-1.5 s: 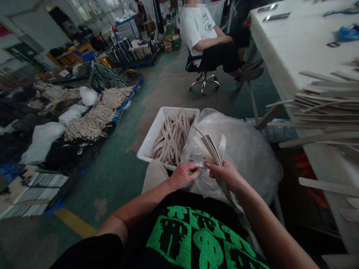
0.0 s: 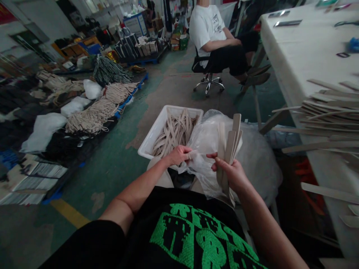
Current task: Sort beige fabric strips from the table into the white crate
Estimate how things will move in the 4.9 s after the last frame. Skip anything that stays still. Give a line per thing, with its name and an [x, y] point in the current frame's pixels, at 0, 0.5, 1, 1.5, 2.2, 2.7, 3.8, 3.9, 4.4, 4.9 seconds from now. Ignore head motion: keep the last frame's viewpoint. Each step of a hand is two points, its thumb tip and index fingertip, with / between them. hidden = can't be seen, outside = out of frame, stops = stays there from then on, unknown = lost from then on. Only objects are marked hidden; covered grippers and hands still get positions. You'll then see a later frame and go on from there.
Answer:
bundle of beige fabric strips: [227, 158] [221, 159] [225, 157] [219, 156] [224, 172] [217, 182] [227, 169] [218, 171] [227, 172] [224, 176]
beige fabric strip: hidden hidden hidden hidden [202, 150] [198, 157] [203, 155] [199, 159] [206, 157] [196, 161]
left hand: [199, 158]/[193, 160] [199, 152]/[194, 154] [194, 150]/[193, 155] [209, 176]/[203, 177] [190, 143]/[191, 145] [193, 145]/[193, 146] [194, 151]/[194, 151] [193, 150]/[192, 151] [186, 145]/[187, 149] [184, 148]/[185, 152]
right hand: [214, 157]/[211, 156] [204, 165]/[209, 166] [211, 159]/[212, 162] [205, 157]/[206, 159] [213, 177]/[211, 187] [207, 181]/[208, 190] [210, 165]/[213, 166] [204, 170]/[207, 171] [211, 171]/[213, 176] [210, 174]/[215, 181]

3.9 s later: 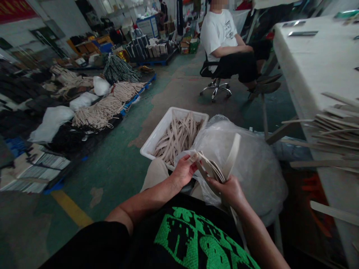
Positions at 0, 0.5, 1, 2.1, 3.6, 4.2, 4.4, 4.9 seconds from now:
bundle of beige fabric strips: [222, 179] [231, 181] [227, 185] [216, 178] [215, 172] [211, 171] [217, 178] [226, 182]
beige fabric strip: [203, 164] [209, 163] [200, 167] [181, 152] [191, 159] [191, 163] [189, 162] [194, 165]
left hand: [198, 155]/[197, 156] [190, 150]/[191, 153] [189, 152]/[189, 156] [188, 157]/[190, 160] [189, 156]/[188, 160] [195, 164]/[193, 165] [189, 158]/[186, 160] [190, 159]/[188, 160]
right hand: [208, 177]/[209, 178] [214, 179]/[215, 183] [213, 182]/[217, 189] [203, 175]/[208, 183] [203, 173]/[207, 179] [200, 172]/[203, 178] [203, 177]/[206, 183] [211, 178]/[218, 189]

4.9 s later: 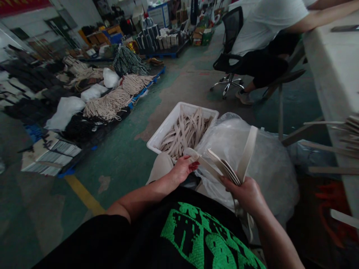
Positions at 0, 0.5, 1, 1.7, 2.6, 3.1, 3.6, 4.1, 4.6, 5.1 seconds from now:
bundle of beige fabric strips: [236, 181] [231, 181] [232, 170] [242, 176] [286, 195] [277, 194] [275, 194] [251, 183] [239, 175] [245, 165]
beige fabric strip: [203, 162] [201, 162] [210, 172] [205, 163] [189, 120] hidden hidden hidden hidden hidden
beige fabric strip: hidden hidden hidden hidden [269, 168] [258, 170] [267, 169] [238, 163] [223, 159] [230, 146]
left hand: [199, 156]/[196, 156] [203, 160]/[200, 160] [209, 167]/[209, 169] [206, 161]/[204, 162] [192, 122]/[187, 123] [233, 153]/[225, 155] [223, 150]/[221, 154] [217, 181]/[218, 181] [220, 189]/[220, 190] [211, 165]/[204, 165]
right hand: [221, 176]/[226, 187] [215, 177]/[217, 184] [215, 171]/[213, 167] [219, 173]/[219, 175] [272, 177]/[265, 180] [264, 180]/[256, 184] [266, 181]/[259, 181] [236, 177]/[229, 172] [224, 167]/[221, 165] [226, 160]/[226, 160]

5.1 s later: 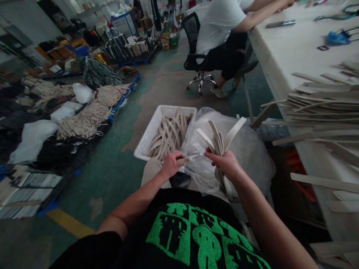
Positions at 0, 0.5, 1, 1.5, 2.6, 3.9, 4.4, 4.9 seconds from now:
bundle of beige fabric strips: [220, 153] [215, 142] [223, 132] [223, 133] [217, 167] [214, 165] [208, 163] [214, 166]
beige fabric strip: [205, 139] [201, 128] [213, 119] [214, 118] [190, 158] [181, 154] [180, 149] [184, 154]
left hand: [193, 161]/[189, 162] [202, 171]/[201, 169] [192, 187]/[192, 183] [191, 199]/[192, 198] [182, 150]/[181, 153] [185, 155]/[186, 156] [189, 157]/[191, 159] [190, 156]/[190, 158]
right hand: [204, 153]/[206, 152] [201, 141]/[202, 140] [211, 134]/[214, 131] [210, 132]/[213, 130] [201, 166]/[205, 172] [196, 166]/[201, 174] stops

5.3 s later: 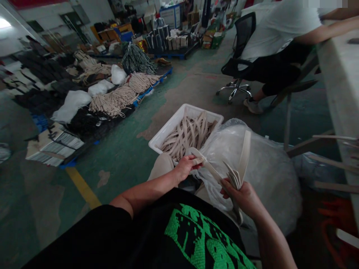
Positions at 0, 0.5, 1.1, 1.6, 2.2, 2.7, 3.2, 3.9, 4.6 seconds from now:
bundle of beige fabric strips: [237, 185] [231, 180] [235, 181] [261, 176] [247, 183] [248, 198] [249, 211] [271, 204] [242, 185]
beige fabric strip: [204, 161] [209, 165] [210, 167] [204, 135] hidden hidden hidden hidden hidden
left hand: [209, 163]/[206, 164] [212, 167]/[210, 168] [215, 168]/[211, 169] [206, 136]/[204, 136] [198, 152]/[199, 150] [230, 170]/[238, 170] [238, 184]/[237, 181] [216, 186]/[216, 185] [221, 177]/[218, 178]
right hand: [217, 178]/[218, 186] [218, 176]/[218, 186] [218, 176]/[217, 181] [244, 169]/[240, 170] [238, 172]/[235, 175] [236, 190]/[232, 193] [233, 206]/[238, 216] [252, 195]/[241, 193] [225, 180]/[228, 185]

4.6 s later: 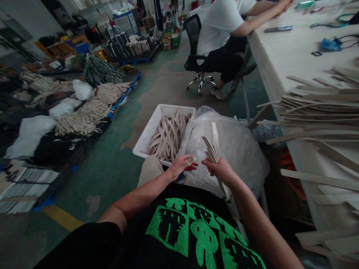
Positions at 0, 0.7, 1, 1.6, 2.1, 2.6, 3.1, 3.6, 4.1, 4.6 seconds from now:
bundle of beige fabric strips: [215, 161] [211, 164] [211, 157] [208, 157] [204, 158] [201, 157] [207, 157] [203, 158] [210, 165] [209, 164]
beige fabric strip: hidden hidden hidden [195, 154] [190, 154] [187, 153] [190, 153] [189, 155] [190, 158] [181, 153]
left hand: [196, 159]/[197, 162] [182, 142]/[182, 145] [189, 148]/[190, 151] [189, 151]/[190, 155] [191, 154]/[191, 158] [188, 151]/[191, 156] [186, 149]/[188, 155] [190, 152]/[189, 158] [182, 147]/[183, 152] [180, 149]/[185, 154]
right hand: [202, 161]/[205, 165] [201, 166]/[205, 172] [200, 157]/[203, 164] [200, 155]/[203, 160] [201, 159]/[204, 162] [199, 158]/[201, 161] [197, 156]/[201, 163] [199, 160]/[201, 162] [198, 165]/[201, 175] [196, 165]/[200, 174]

